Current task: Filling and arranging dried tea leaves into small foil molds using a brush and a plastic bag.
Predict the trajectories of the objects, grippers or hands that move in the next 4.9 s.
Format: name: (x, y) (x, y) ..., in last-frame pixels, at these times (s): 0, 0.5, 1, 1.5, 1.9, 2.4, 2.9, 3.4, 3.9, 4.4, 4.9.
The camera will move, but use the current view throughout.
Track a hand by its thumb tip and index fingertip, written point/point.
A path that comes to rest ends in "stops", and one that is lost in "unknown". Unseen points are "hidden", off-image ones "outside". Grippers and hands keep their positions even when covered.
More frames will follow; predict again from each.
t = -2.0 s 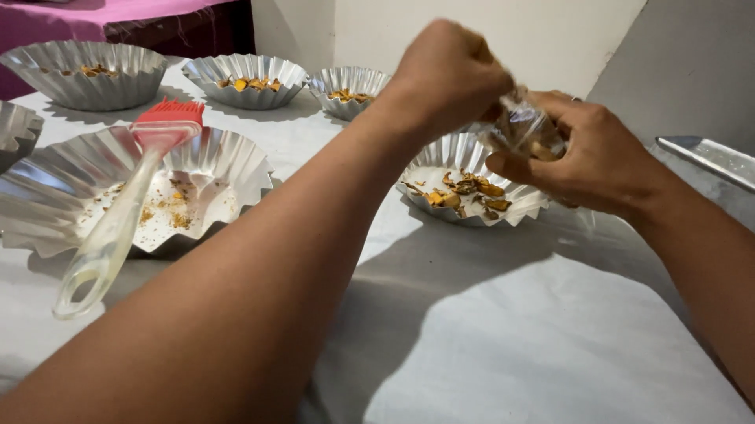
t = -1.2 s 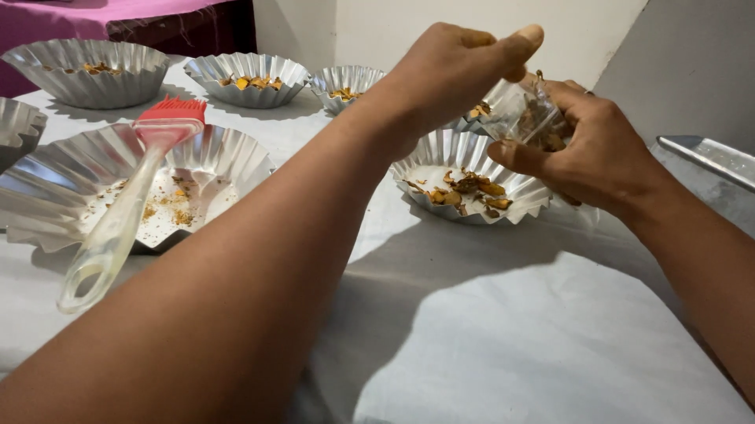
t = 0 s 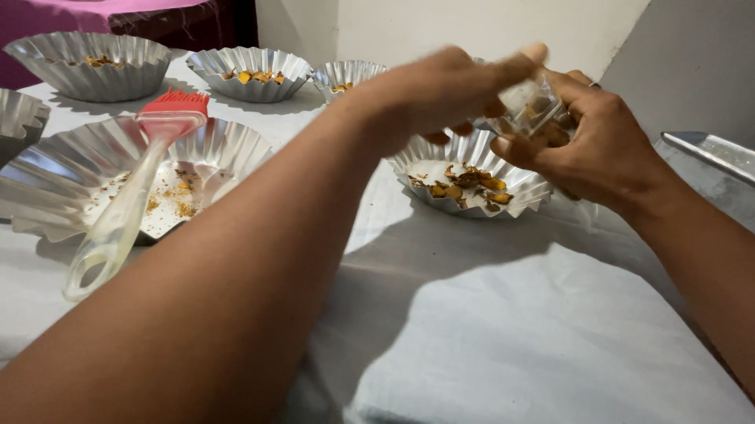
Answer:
clear plastic bag of dried leaves: (537, 115) (545, 124) (548, 121) (580, 104) (569, 108) (553, 122) (537, 125) (537, 122) (539, 130) stops
handful of dried orange-brown leaves: (468, 186) (468, 186) (468, 186) (464, 195) (451, 188) (453, 191) (513, 82) (512, 82) hidden hidden hidden
left hand: (542, 51)/(505, 127) (556, 79)/(543, 147) (529, 121)/(532, 123) (512, 188)/(500, 182) (456, 167)/(448, 144) (456, 174)/(464, 173) (514, 78)/(508, 85) (488, 92)/(508, 87) (525, 104)/(515, 121) (497, 131)/(492, 134) (499, 125)/(483, 114)
right hand: (495, 145)/(513, 95) (502, 146)/(532, 72) (494, 156)/(544, 54) (545, 135)/(580, 52) (538, 142)/(561, 57) (531, 161)/(543, 73) (510, 165)/(514, 81) (507, 165)/(514, 74) (507, 162)/(516, 99) (493, 168)/(512, 86) (494, 165)/(514, 82)

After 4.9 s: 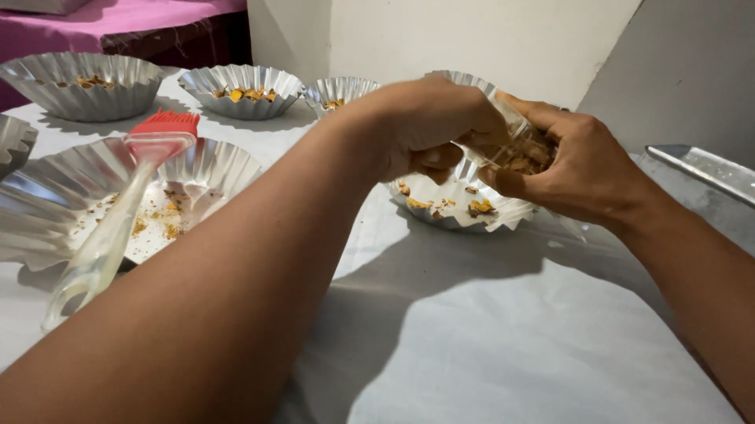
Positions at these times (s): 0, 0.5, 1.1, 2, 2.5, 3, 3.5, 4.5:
clear plastic bag of dried leaves: (521, 147) (522, 139) (530, 135) (540, 131) (531, 135) (535, 137) (527, 135) (524, 126)
left hand: (486, 142)/(469, 132) (493, 109)/(488, 129) (458, 165)/(462, 173) (472, 218)/(450, 225) (435, 199)/(471, 200) (446, 180)/(445, 182) (501, 84)/(505, 94) (524, 53)/(507, 128)
right hand: (482, 180)/(500, 98) (490, 179)/(512, 98) (502, 169)/(526, 95) (511, 161)/(536, 89) (507, 169)/(528, 94) (509, 171)/(524, 95) (497, 167)/(501, 113) (495, 158)/(513, 88)

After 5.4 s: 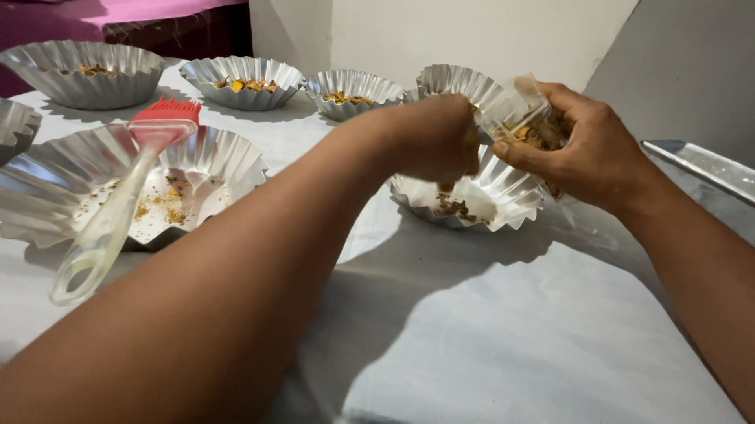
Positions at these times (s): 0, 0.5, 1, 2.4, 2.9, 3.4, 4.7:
clear plastic bag of dried leaves: (525, 126) (531, 122) (531, 124) (530, 127) (525, 121) (529, 133) (546, 140)
left hand: (457, 167)/(474, 177) (435, 178)/(462, 182) (457, 198)/(466, 202) (443, 206)/(449, 186) (541, 45)/(466, 101) (505, 143)/(498, 153) (517, 100)/(502, 116)
right hand: (499, 153)/(518, 84) (503, 152)/(523, 83) (509, 152)/(522, 84) (502, 157)/(524, 81) (498, 153)/(513, 86) (473, 167)/(510, 78) (544, 66)/(554, 77)

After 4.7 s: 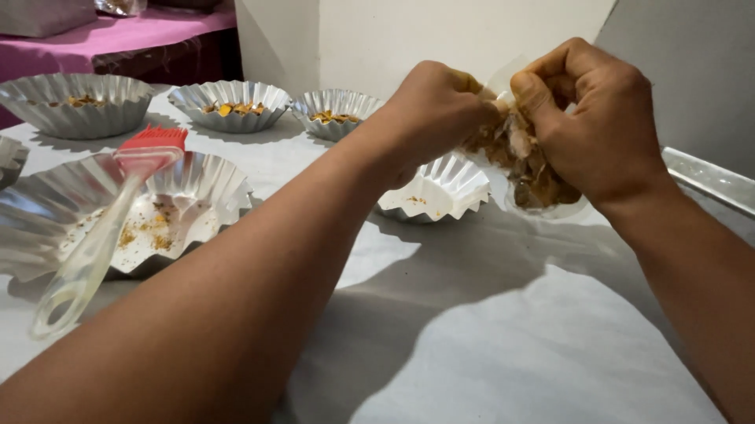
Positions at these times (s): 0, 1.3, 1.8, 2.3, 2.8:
clear plastic bag of dried leaves: (523, 151) outside hidden hidden hidden
left hand: (492, 113)/(478, 130) (43, 178)/(53, 177) unknown
right hand: (517, 80)/(527, 90) (504, 85)/(512, 40) (494, 118)/(492, 95) (491, 146)/(484, 144) (513, 118)/(497, 104)

